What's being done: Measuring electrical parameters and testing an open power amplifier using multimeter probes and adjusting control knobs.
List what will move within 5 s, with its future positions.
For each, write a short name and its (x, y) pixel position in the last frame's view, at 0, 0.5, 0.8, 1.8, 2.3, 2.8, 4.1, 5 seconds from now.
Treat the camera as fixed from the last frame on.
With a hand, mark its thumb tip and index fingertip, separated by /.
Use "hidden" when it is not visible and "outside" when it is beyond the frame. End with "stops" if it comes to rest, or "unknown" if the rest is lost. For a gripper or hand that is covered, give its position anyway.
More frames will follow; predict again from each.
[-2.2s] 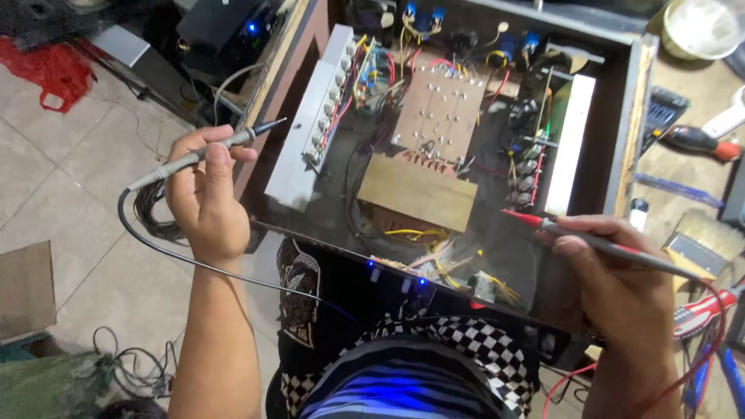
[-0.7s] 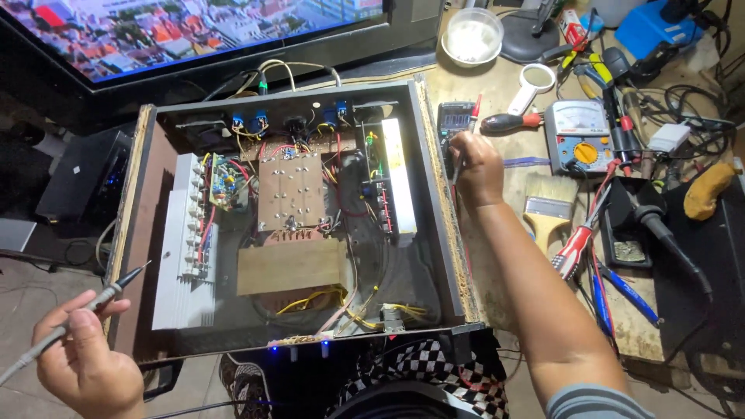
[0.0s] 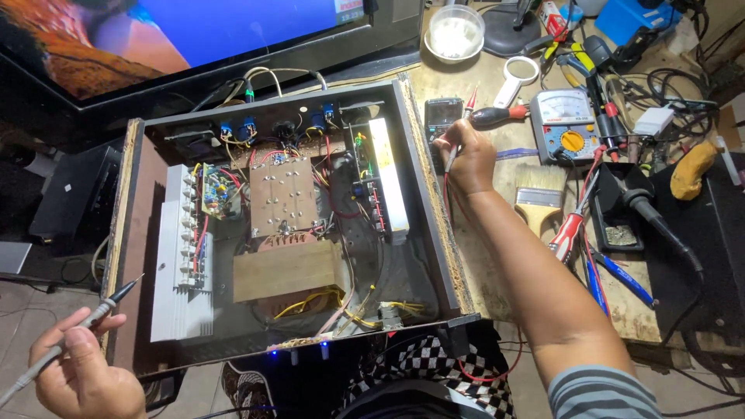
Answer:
grey multimeter probe with black tip: (70, 340) (68, 344) (66, 349) (70, 349) (71, 346) (71, 347) (72, 350) (111, 325)
grey multimeter probe with red tip: (461, 133) (478, 141) (489, 173) (441, 217) (444, 216) (443, 216) (441, 207) (438, 215)
left hand: (78, 329)/(85, 316) (78, 329)/(88, 317) (78, 335)/(88, 319) (85, 336)/(92, 317) (83, 334)/(92, 316) (82, 335)/(92, 317) (91, 335)/(101, 317) (111, 316)/(113, 314)
right hand: (436, 139)/(447, 142) (456, 127)/(464, 123) (472, 164)/(450, 157) (431, 215)/(412, 210) (433, 215)/(413, 211) (432, 214)/(414, 209) (438, 214)/(426, 212) (435, 226)/(416, 222)

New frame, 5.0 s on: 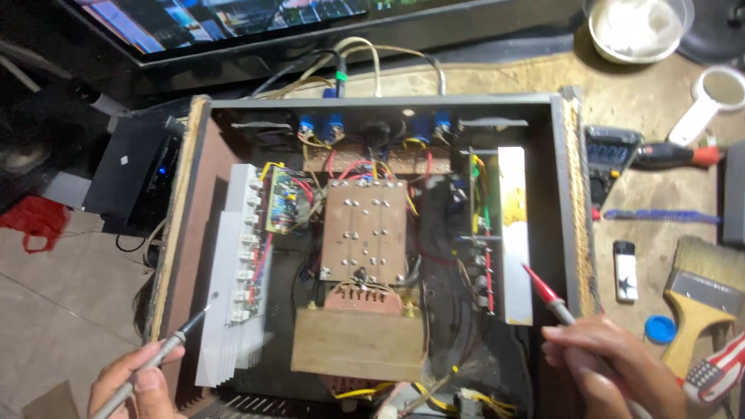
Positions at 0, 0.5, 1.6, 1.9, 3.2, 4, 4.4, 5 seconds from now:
grey multimeter probe with black tip: (147, 367) (120, 385) (119, 400) (125, 396) (118, 406) stops
grey multimeter probe with red tip: (584, 341) (612, 375) (608, 366) (607, 366) (609, 366) (610, 370) stops
left hand: (147, 360)/(151, 347) (132, 370)/(137, 350) (132, 385)/(143, 358) (135, 382)/(145, 358) (134, 390)/(149, 362) stops
right hand: (576, 356)/(542, 334) (591, 369)/(554, 343) (582, 348)/(559, 331) (586, 353)/(559, 335) (585, 354)/(559, 333) (583, 356)/(559, 335) (584, 357)/(559, 339) (582, 359)/(558, 341)

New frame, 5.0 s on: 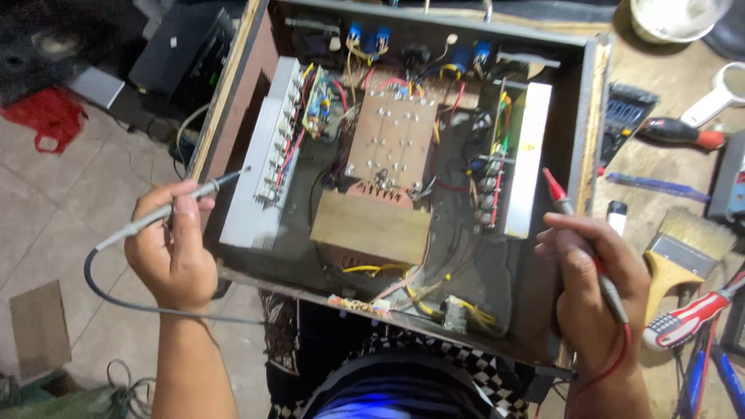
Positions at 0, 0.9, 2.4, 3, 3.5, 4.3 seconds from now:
grey multimeter probe with black tip: (166, 209) (165, 212) (128, 249) (93, 251) (101, 247) (110, 239)
grey multimeter probe with red tip: (585, 248) (586, 248) (573, 252) (584, 245) (605, 238) (585, 240)
left hand: (182, 199)/(191, 185) (181, 201)/(190, 186) (135, 246)/(159, 225) (93, 250)/(114, 223) (104, 244)/(123, 220) (115, 234)/(134, 215)
right hand: (567, 237)/(550, 223) (568, 239)/(548, 223) (554, 235)/(536, 229) (570, 230)/(553, 217) (592, 223)/(578, 212) (570, 227)/(552, 214)

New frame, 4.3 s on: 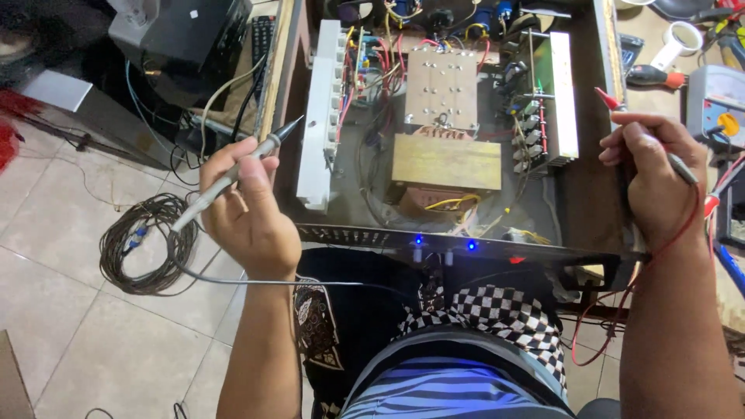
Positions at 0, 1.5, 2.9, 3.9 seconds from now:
grey multimeter probe with black tip: (235, 172) (239, 168) (243, 167) (250, 165)
left hand: (246, 163)/(253, 149) (249, 157)/(249, 149) (253, 158)/(256, 146) (260, 157)/(263, 143)

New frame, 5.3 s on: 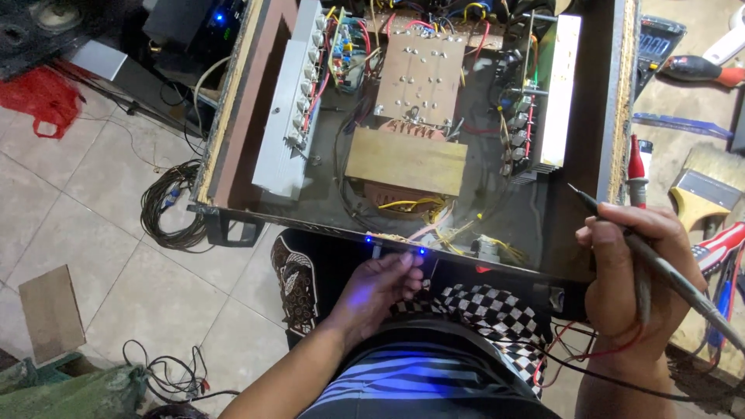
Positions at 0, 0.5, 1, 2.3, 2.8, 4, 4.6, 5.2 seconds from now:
left hand: (410, 259)/(421, 262) (418, 264)/(416, 264) (408, 262)/(422, 265) (414, 267)/(414, 269) (414, 266)/(413, 267) stops

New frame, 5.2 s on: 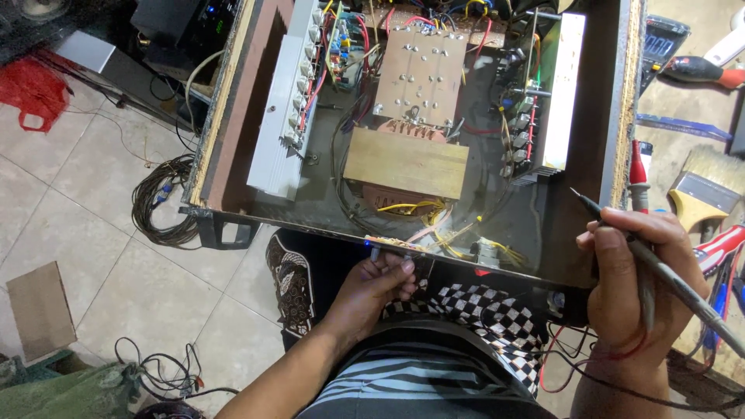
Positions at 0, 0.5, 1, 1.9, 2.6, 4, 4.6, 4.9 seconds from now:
left hand: (409, 268)/(407, 273) (409, 268)/(406, 271) (401, 263)/(421, 270) (406, 266)/(421, 271) (418, 269)/(404, 267) (398, 261)/(413, 269) (375, 259)/(394, 264) (370, 261)/(394, 263)

